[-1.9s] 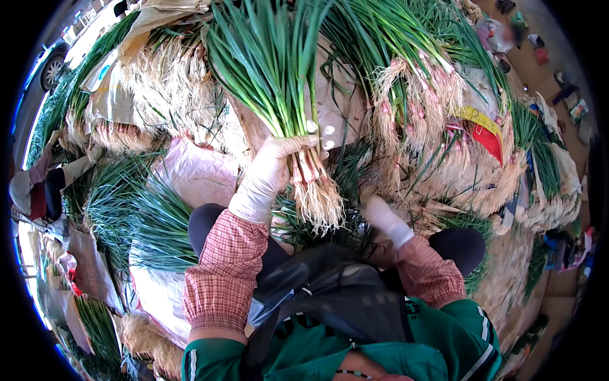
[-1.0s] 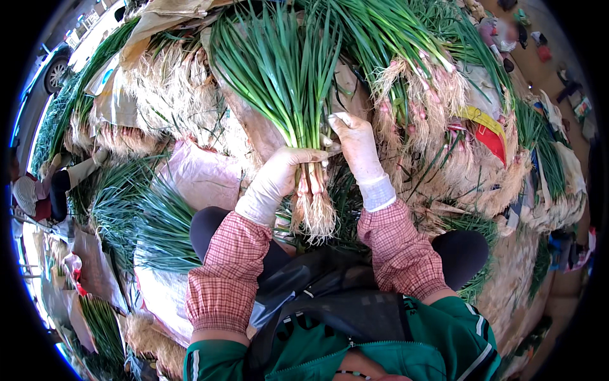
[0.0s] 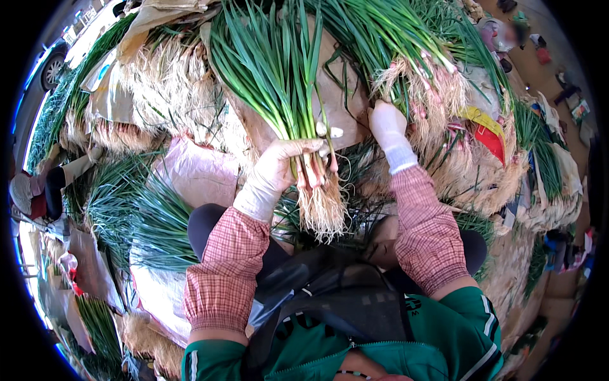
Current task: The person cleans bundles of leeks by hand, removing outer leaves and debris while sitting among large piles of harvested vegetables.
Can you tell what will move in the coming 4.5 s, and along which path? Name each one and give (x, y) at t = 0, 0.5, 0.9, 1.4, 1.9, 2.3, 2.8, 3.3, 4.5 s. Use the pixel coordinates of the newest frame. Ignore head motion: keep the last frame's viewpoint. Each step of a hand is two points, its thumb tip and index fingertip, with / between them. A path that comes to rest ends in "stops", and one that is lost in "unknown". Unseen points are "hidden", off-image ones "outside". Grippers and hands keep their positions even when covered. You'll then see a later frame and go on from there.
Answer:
bunch of green leeks: (290, 112) (295, 116) (299, 116) (300, 118) (298, 113) (306, 119) (308, 121) (307, 120) (315, 101)
left hand: (314, 142)/(328, 138) (318, 144)/(327, 147) (321, 148)/(332, 146) (327, 152)/(327, 155) (327, 142)/(331, 150) (332, 151)/(331, 163) (332, 156)/(328, 167) (334, 153)/(335, 162) (333, 122)/(346, 113)
right hand: (373, 109)/(378, 110) (342, 178)/(346, 169) (379, 131)/(372, 126) (337, 132)/(338, 125) (374, 124)/(380, 126) (341, 128)/(334, 128) (339, 118)/(340, 107) (370, 170)/(370, 162) (434, 112)/(432, 96)

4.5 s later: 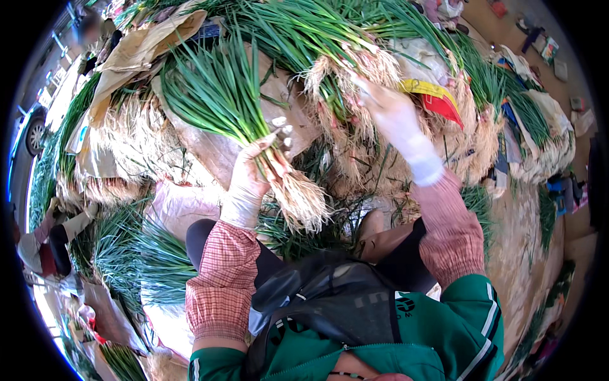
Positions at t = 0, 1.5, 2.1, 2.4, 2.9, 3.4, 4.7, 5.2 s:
bunch of green leeks: (247, 124) (260, 132) (256, 135) (256, 134) (257, 135) (255, 137) (257, 142) (243, 133)
left hand: (267, 138)/(279, 126) (285, 157)/(292, 149) (280, 156)/(290, 150) (278, 158)/(290, 148) (284, 160)/(289, 151) (274, 164)/(289, 155) (273, 172)/(291, 170) (262, 155)/(276, 151)
right hand: (365, 98)/(360, 84) (299, 127)/(299, 130) (307, 144)/(300, 148) (352, 95)/(356, 87) (297, 156)/(295, 158) (334, 119)/(337, 117) (296, 136)/(290, 137) (338, 128)/(340, 129)

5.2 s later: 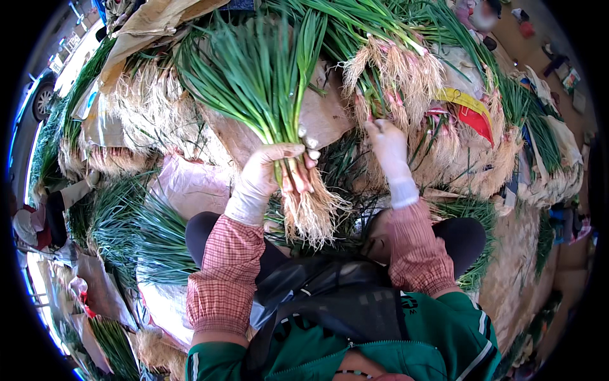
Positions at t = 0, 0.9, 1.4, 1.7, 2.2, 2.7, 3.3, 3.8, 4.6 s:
bunch of green leeks: (275, 116) (284, 120) (286, 123) (289, 131) (294, 134) (262, 122) (282, 126) (279, 134) (288, 131)
left hand: (294, 143)/(307, 140) (313, 150)/(320, 144) (304, 157)/(315, 140) (316, 168)/(321, 155) (319, 171)/(322, 159) (280, 150)/(295, 141) (307, 156)/(318, 150) (301, 169)/(303, 150) (312, 164)/(315, 149)
right hand: (370, 124)/(370, 125) (336, 155)/(329, 156) (365, 117)/(366, 119) (350, 142)/(344, 147) (344, 138)/(339, 137) (358, 236)/(360, 233) (339, 137)/(336, 139) (335, 149)/(333, 149) (324, 139)/(323, 142)

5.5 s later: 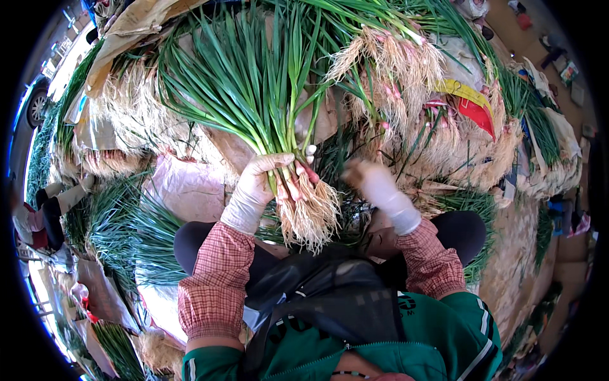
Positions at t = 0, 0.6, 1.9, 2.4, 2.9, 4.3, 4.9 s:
bunch of green leeks: (269, 126) (275, 131) (282, 129) (144, 92) (272, 110) (263, 118) (273, 116)
left hand: (285, 156)/(305, 148) (294, 163)/(312, 151) (308, 170)/(312, 152) (129, 165)/(134, 111) (295, 142)/(314, 124) (269, 151)/(295, 125) (295, 149)/(310, 128)
right hand: (350, 160)/(349, 162) (332, 134)/(322, 138) (335, 141)/(331, 144) (377, 201)/(373, 196) (381, 65)/(382, 62) (412, 64)/(414, 51) (325, 109)/(322, 115)

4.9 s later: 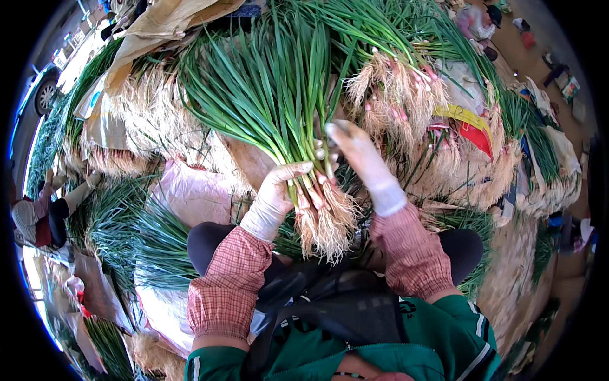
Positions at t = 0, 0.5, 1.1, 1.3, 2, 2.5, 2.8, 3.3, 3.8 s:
bunch of green leeks: (288, 133) (285, 134) (291, 135) (292, 138) (290, 132) (299, 131) (296, 128) (275, 121) (285, 132)
left hand: (308, 165)/(322, 146) (295, 168)/(313, 145) (299, 166)/(331, 146) (312, 167)/(334, 154) (299, 161)/(332, 138) (312, 162)/(332, 148) (301, 157)/(326, 133) (278, 154)/(310, 122) (291, 161)/(325, 141)
right hand: (336, 129)/(332, 135) (340, 158)/(338, 156) (368, 143)/(360, 140) (351, 157)/(341, 160) (416, 98)/(420, 91) (344, 128)/(336, 125) (376, 130)/(372, 135) (455, 63)/(434, 62) (346, 162)/(331, 159)

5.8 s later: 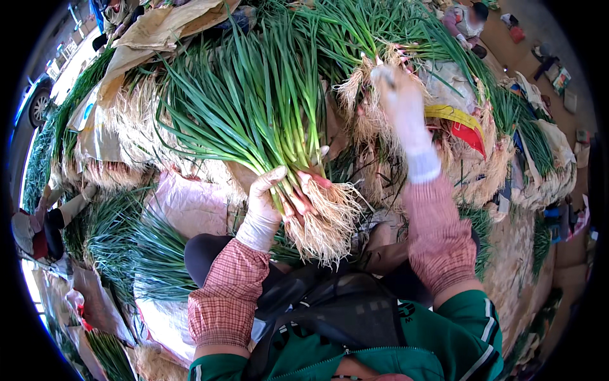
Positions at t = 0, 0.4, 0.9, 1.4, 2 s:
left hand: (280, 167)/(308, 142) (279, 170)/(313, 153) (300, 178)/(314, 158) (290, 179)/(314, 149) (292, 171)/(318, 153)
right hand: (369, 90)/(373, 86) (339, 160)/(338, 158) (328, 139)/(314, 144) (343, 161)/(341, 163) (331, 145)/(327, 145)

